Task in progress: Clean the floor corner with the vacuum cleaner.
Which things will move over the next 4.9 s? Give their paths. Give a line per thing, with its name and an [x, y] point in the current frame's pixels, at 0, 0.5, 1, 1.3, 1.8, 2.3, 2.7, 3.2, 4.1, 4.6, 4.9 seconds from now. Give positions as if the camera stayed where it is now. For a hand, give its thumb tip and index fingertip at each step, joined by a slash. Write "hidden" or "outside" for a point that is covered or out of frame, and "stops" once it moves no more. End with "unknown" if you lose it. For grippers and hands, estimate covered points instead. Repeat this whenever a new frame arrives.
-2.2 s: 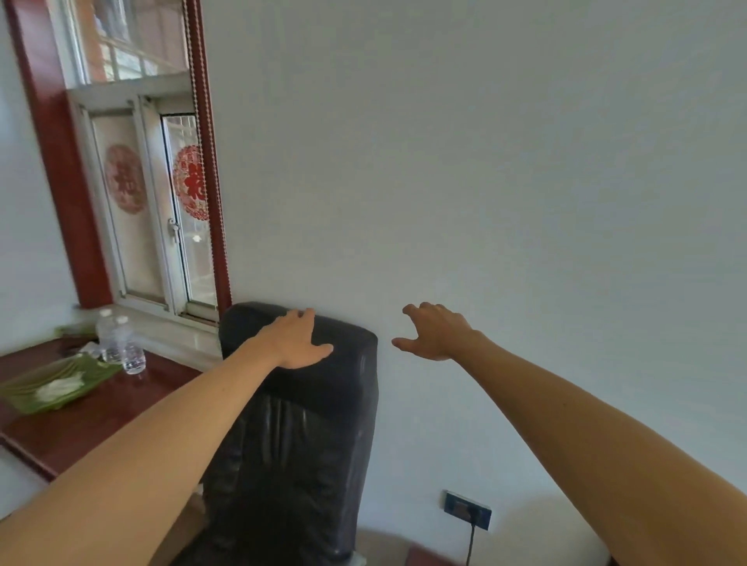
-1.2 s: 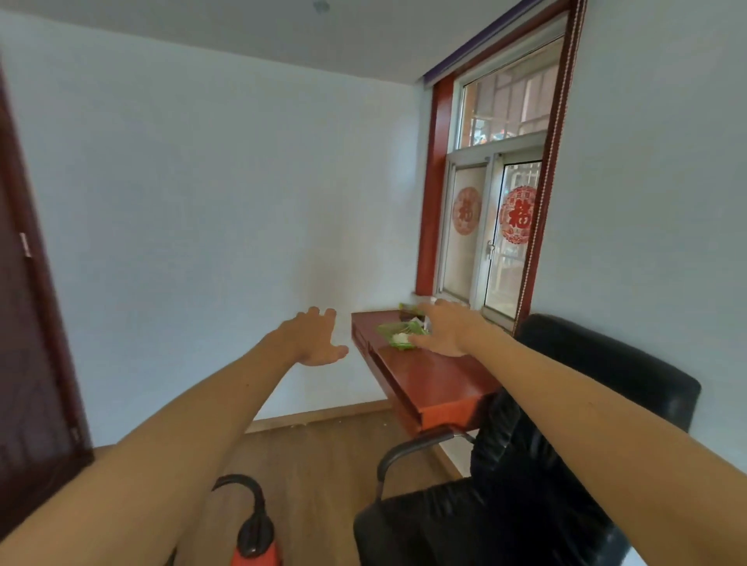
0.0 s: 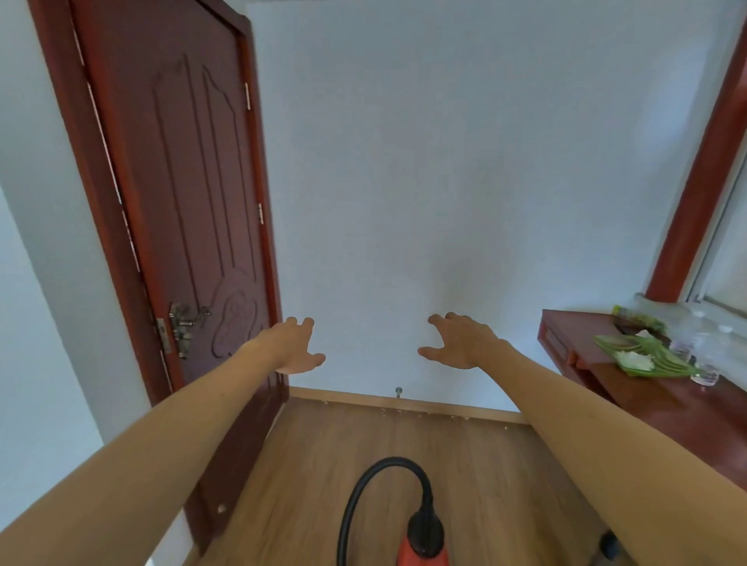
left hand: [324, 354]/[309, 318] [351, 346]/[337, 320] [341, 342]/[335, 323] [337, 355]/[331, 340] [339, 411]/[339, 397] [350, 477]/[346, 467] [367, 486]/[362, 478] [363, 478]/[365, 473] [344, 515]/[356, 516] [333, 557]/[343, 555] [333, 562]/[342, 561]
right hand: [419, 349]/[432, 318] [418, 343]/[425, 322] [400, 348]/[409, 336] [388, 366]/[398, 354] [387, 426]/[399, 422] [387, 493]/[400, 493] [398, 512]/[407, 513] [379, 511]/[395, 519] [347, 554]/outside outside outside

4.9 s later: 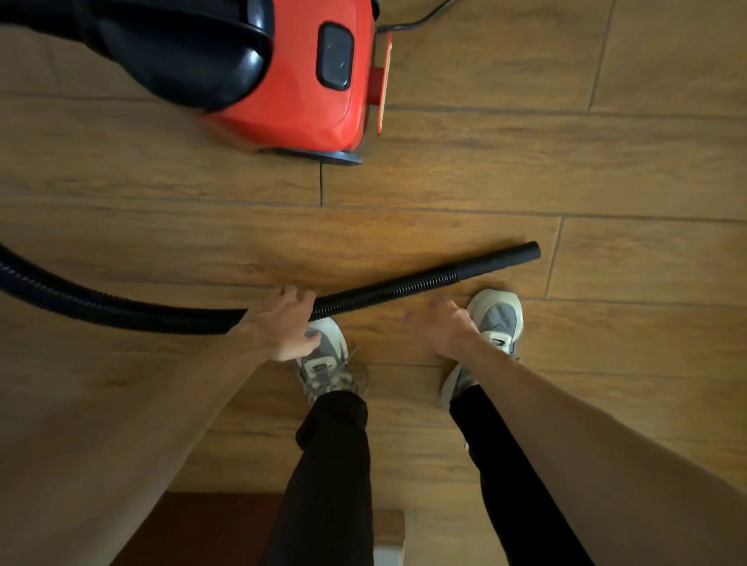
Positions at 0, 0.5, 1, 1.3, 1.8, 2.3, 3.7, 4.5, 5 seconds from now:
black ribbed vacuum hose: [321, 308] [329, 316] [365, 327] [289, 278] outside outside outside outside outside
red canister vacuum cleaner: [251, 64] [251, 64] [251, 64] [251, 64] [251, 64] [205, 116] [96, 119] [241, 49] [241, 49]
left hand: [322, 328]/[309, 302] [306, 331]/[309, 301] [299, 359]/[314, 312] [296, 356]/[274, 310] [47, 508]/outside outside outside outside outside
right hand: [402, 312]/[431, 306] [418, 271]/[432, 287] [467, 217]/[508, 205] [230, 39]/outside unknown

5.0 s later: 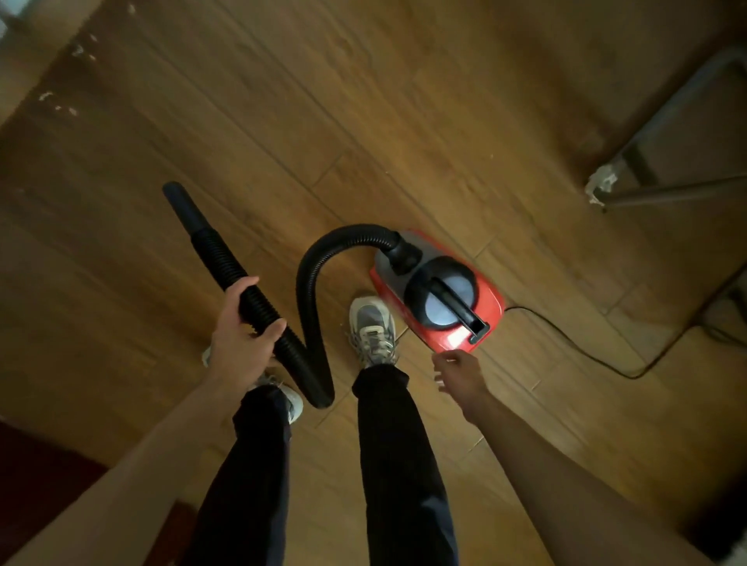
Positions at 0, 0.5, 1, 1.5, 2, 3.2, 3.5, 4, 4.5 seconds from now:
black ribbed vacuum hose: [259, 313] [306, 311] [315, 313] [303, 321] [228, 329] outside outside outside outside
left hand: [283, 324]/[260, 279] [327, 324]/[312, 283] [334, 328]/[322, 287] [326, 336]/[312, 290] [264, 357]/[239, 308] outside outside outside outside
right hand: [431, 356]/[436, 361] [449, 315]/[474, 326] [448, 312]/[475, 322] [407, 344]/[407, 342] [194, 302]/[183, 253] outside outside outside outside

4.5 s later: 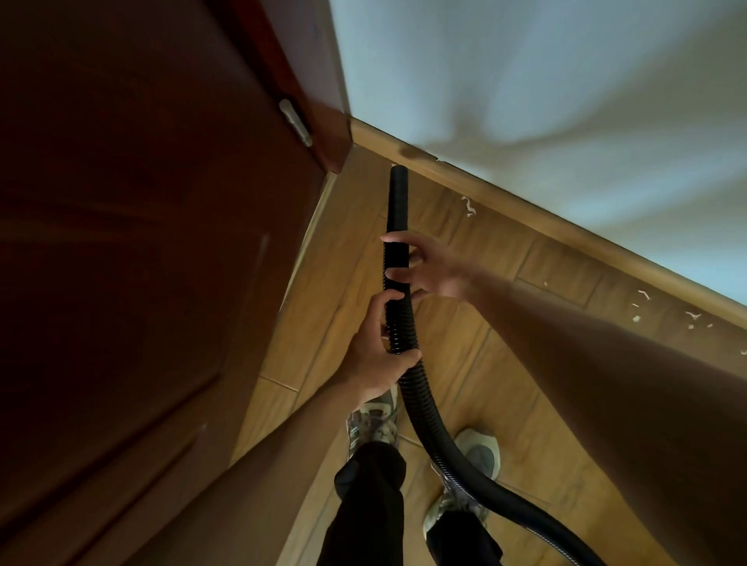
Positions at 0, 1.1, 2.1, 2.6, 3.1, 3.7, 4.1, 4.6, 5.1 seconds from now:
black ribbed vacuum hose: [400, 321] [431, 322] [432, 307] [466, 336] [503, 369] [538, 385] [579, 406] [586, 389] [614, 407]
left hand: [420, 351]/[408, 298] [443, 351]/[447, 300] [450, 336]/[445, 284] [477, 370]/[490, 321] [514, 411]/[534, 362] [557, 425]/[570, 374] [601, 447]/[620, 405] [608, 427]/[623, 386] [642, 443]/[658, 406]
right hand: [389, 272]/[383, 238] [429, 276]/[432, 250] [421, 258]/[417, 227] [477, 292]/[481, 267] [521, 334]/[527, 312] [556, 348]/[560, 325] [602, 378]/[608, 358] [608, 358]/[614, 335] [635, 374]/[642, 348]

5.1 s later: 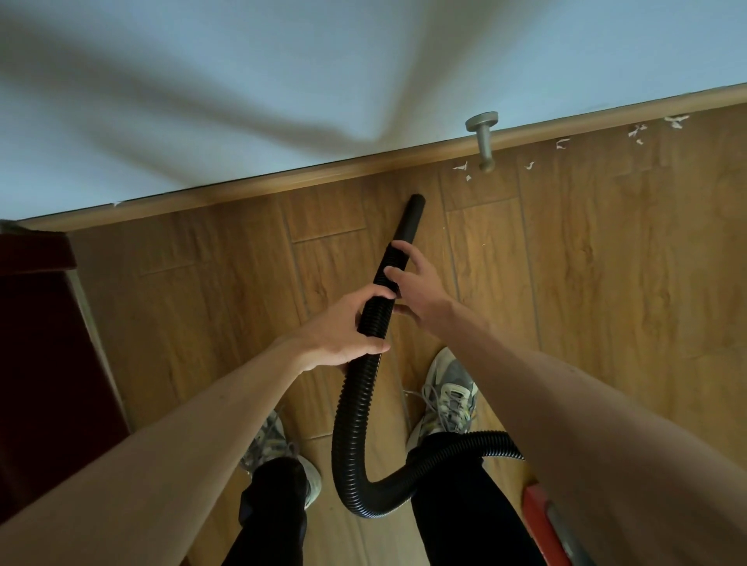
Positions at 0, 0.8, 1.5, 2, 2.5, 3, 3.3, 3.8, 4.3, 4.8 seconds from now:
black ribbed vacuum hose: [375, 320] [369, 324] [408, 309] [398, 274] [449, 279] [408, 285] [407, 283] [498, 260] [554, 254] [525, 223]
left hand: [390, 344]/[398, 297] [379, 354]/[396, 305] [419, 335]/[444, 293] [414, 299]/[428, 252] [465, 303]/[486, 262] [426, 310]/[437, 263] [425, 307]/[437, 261] [518, 284]/[534, 245] [586, 277]/[600, 237] [549, 246]/[564, 210]
right hand: [389, 273]/[389, 244] [391, 280]/[395, 254] [439, 269]/[448, 249] [419, 229]/[420, 200] [475, 240]/[479, 213] [425, 239]/[427, 213] [421, 236]/[421, 207] [521, 222]/[520, 195] [568, 218]/[565, 192] [539, 189]/[536, 161]

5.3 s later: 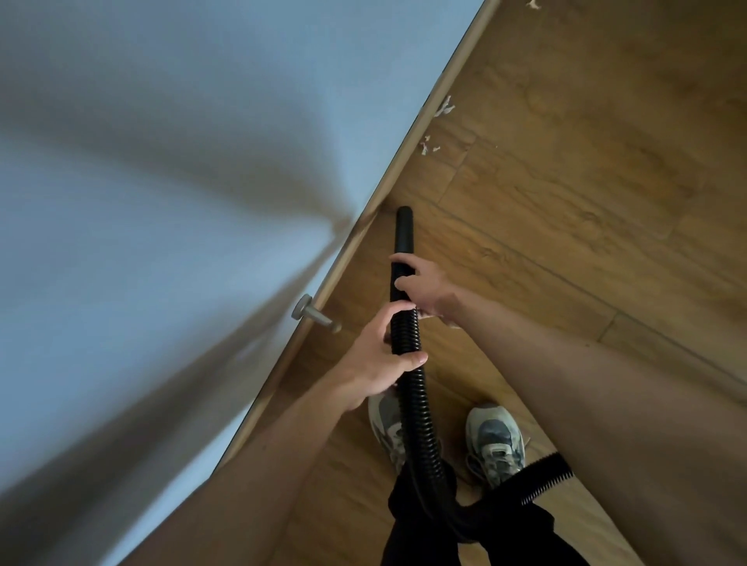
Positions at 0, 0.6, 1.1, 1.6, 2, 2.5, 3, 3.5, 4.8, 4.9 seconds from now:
black ribbed vacuum hose: [405, 333] [416, 281] [461, 260] [430, 279] [443, 231] [453, 223] [406, 315] [466, 264] [529, 233] [539, 218]
left hand: [427, 353]/[418, 304] [436, 304]/[433, 260] [488, 274]/[485, 232] [458, 292]/[446, 248] [471, 240]/[465, 199] [481, 231]/[473, 189] [435, 333]/[419, 281] [490, 279]/[491, 234] [560, 245]/[562, 203] [570, 227]/[573, 186]
right hand: [403, 284]/[387, 258] [412, 240]/[398, 216] [460, 214]/[448, 189] [424, 234]/[410, 209] [437, 187]/[425, 164] [446, 182]/[434, 157] [393, 269]/[379, 248] [466, 216]/[458, 193] [543, 192]/[539, 170] [554, 176]/[551, 153]

